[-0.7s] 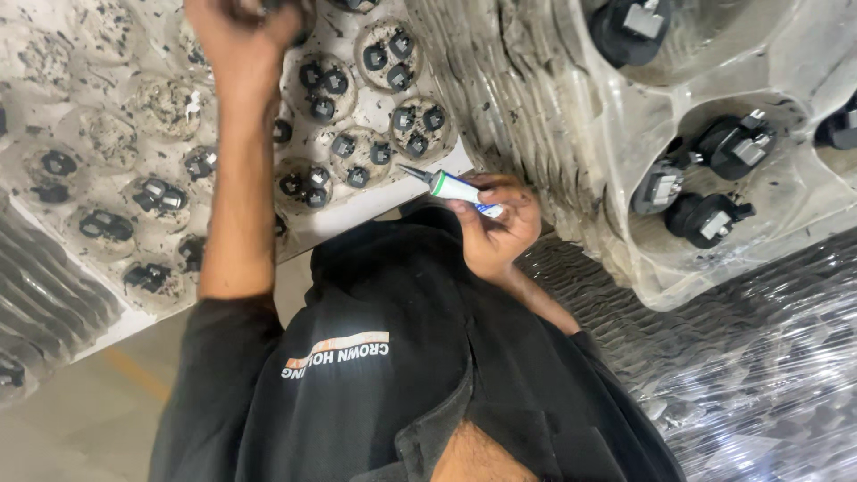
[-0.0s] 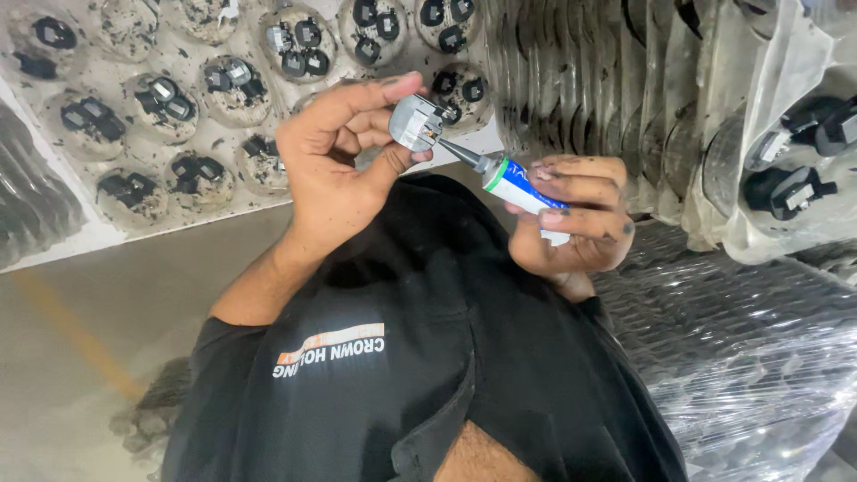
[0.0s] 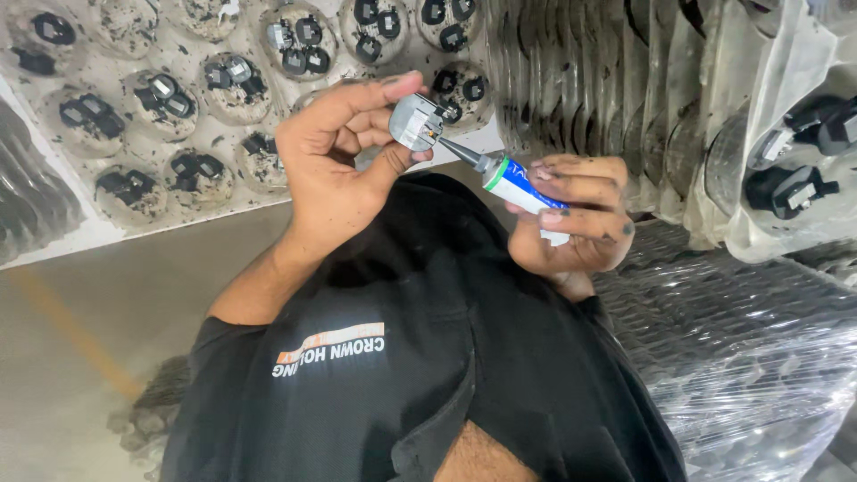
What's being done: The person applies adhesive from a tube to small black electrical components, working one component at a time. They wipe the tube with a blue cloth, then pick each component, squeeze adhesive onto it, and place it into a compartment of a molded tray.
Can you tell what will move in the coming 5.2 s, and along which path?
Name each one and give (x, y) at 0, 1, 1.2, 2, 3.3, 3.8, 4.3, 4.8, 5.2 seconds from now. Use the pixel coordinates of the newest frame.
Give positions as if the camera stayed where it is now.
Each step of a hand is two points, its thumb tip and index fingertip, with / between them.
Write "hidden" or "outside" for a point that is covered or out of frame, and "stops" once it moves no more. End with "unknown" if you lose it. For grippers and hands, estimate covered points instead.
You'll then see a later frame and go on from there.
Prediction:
white and blue adhesive tube: (517, 187) (516, 197) (512, 190) (517, 188) (434, 190) (427, 187) (433, 192) (475, 180) (531, 189)
round black electrical component: (416, 123) (427, 126) (435, 128) (438, 147) hidden hidden hidden hidden hidden
round black electrical component: hidden hidden hidden hidden hidden hidden hidden (370, 108) (427, 122)
left hand: (414, 134)/(402, 88) (430, 147)/(417, 91) (441, 155)/(436, 93) (422, 170)/(442, 124) unknown
right hand: (507, 179)/(549, 210) (522, 210)/(546, 227) (520, 196)/(545, 218) (514, 189)/(546, 220) (437, 197)/(454, 204) (426, 193)/(445, 200) (431, 201)/(453, 204) (469, 188)/(509, 194) (520, 182)/(567, 212)

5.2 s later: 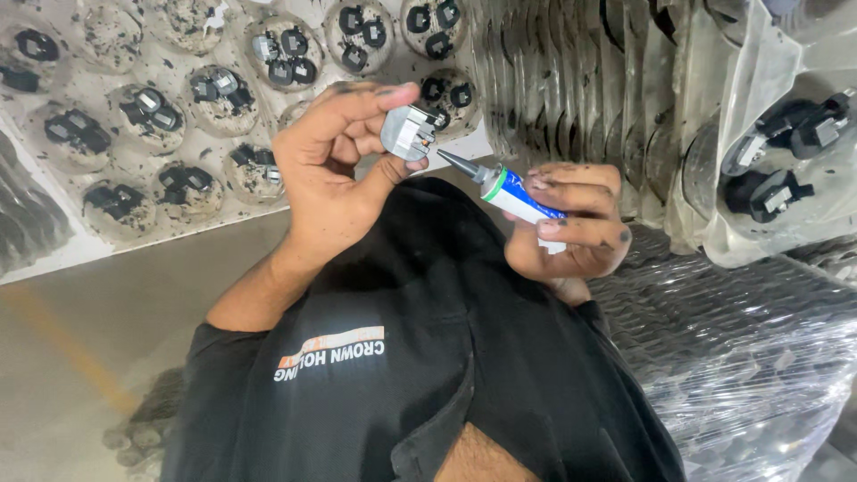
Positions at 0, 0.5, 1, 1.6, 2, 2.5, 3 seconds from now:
white and blue adhesive tube: (514, 197) (515, 202) (514, 204) (520, 191) (518, 188) (524, 188) (460, 198)
round black electrical component: (407, 133) (427, 140) (427, 135) (443, 152) (436, 150) (361, 30) outside
left hand: (416, 149)/(400, 101) (435, 160)/(425, 105) (435, 158)/(425, 98) (437, 175)/(448, 128) (424, 174)/(451, 127) (371, 53)/(344, 21) (430, 16)/outside
right hand: (503, 190)/(550, 218) (518, 211)/(543, 232) (519, 216)/(542, 237) (516, 189)/(554, 219) (517, 186)/(550, 215) (511, 195)/(554, 214) (459, 204)/(484, 214)

